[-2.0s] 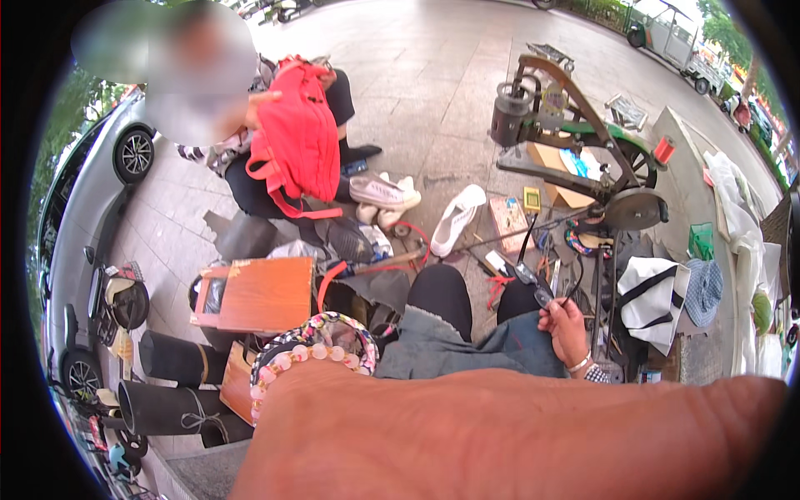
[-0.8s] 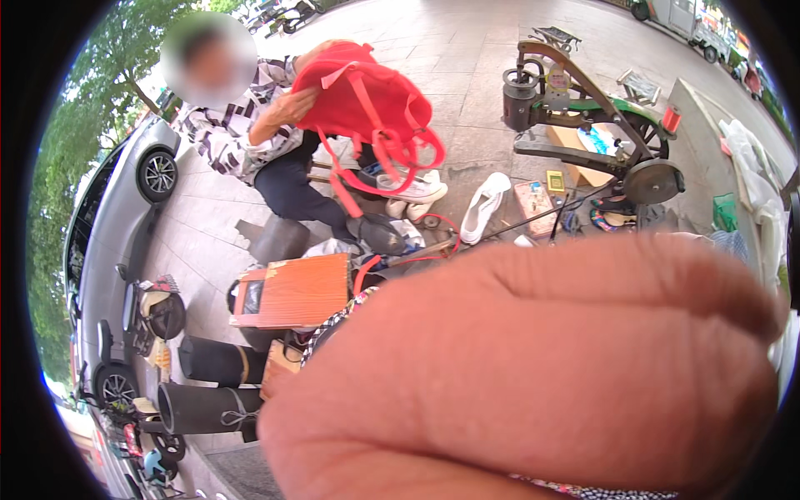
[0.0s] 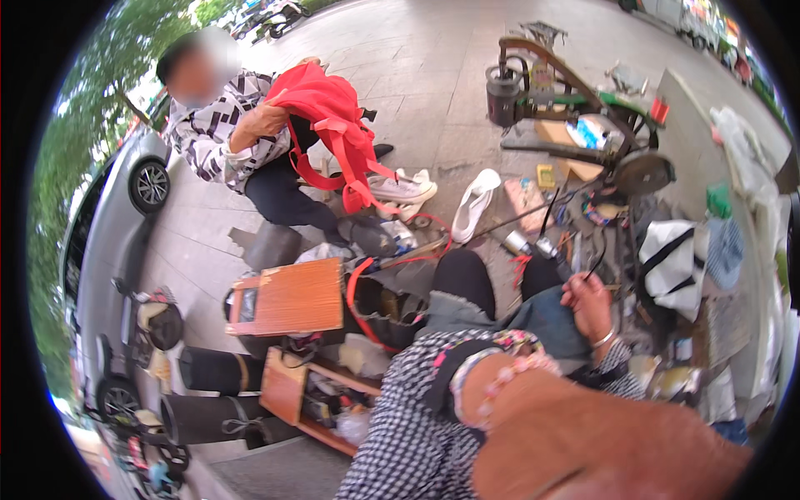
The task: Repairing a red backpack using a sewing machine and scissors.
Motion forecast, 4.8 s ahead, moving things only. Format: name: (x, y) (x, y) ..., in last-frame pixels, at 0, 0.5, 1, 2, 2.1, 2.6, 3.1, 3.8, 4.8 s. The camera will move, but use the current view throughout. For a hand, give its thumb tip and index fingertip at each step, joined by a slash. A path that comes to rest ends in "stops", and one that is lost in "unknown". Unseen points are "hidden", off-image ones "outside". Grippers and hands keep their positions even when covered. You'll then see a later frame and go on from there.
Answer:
black-framed glasses: (568, 270) (576, 267) (574, 266) (549, 338) (553, 343) (564, 356) (561, 360) (562, 233) (544, 218)
left hand: (615, 441)/(697, 389) (630, 448)/(695, 412) (219, 492)/outside (487, 318)/(504, 317) (505, 332)/(512, 331) (496, 384)/(520, 338) (506, 362)/(542, 328) (442, 294)/(426, 251) (435, 304)/(417, 263)
right hand: (578, 280)/(575, 279) (581, 278)/(579, 275) (577, 281)/(572, 280) (551, 348)/(543, 361) (551, 351)/(547, 362) (562, 371)/(558, 360) (559, 395)/(553, 357) (549, 252)/(560, 246) (523, 303)/(515, 287)

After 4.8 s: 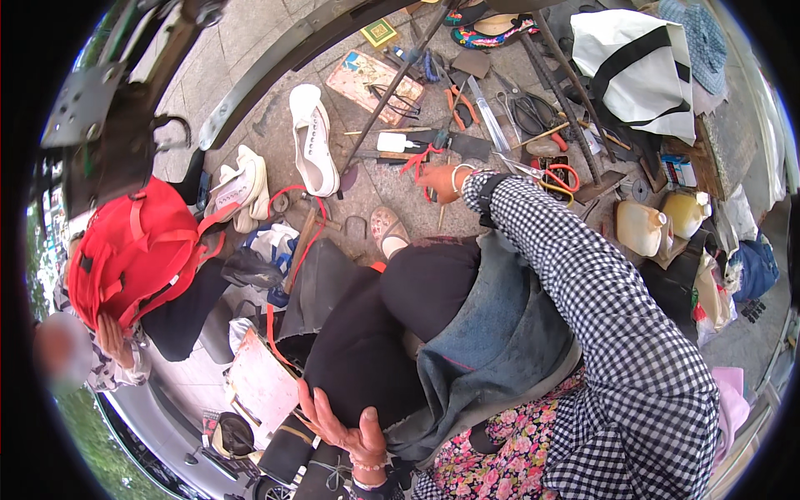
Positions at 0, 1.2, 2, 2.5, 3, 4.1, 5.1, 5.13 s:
scissors with red and yellow handles: (552, 180) (544, 179) (487, 146) (456, 148) stops
left hand: (368, 411)/(316, 388) (372, 404)/(319, 382) (382, 400)/(326, 375) (413, 361)/(369, 342) (429, 347)/(374, 331) (478, 249)/(462, 236) (480, 244)/(465, 224) (480, 244)/(465, 223)
right hand: (442, 197)/(421, 184) (543, 186)/(543, 170) (480, 169)/(486, 152) (540, 191)/(541, 179) (537, 140)/(512, 125) (462, 134)/(461, 120) (454, 137)/(454, 125) (455, 136)/(455, 124)

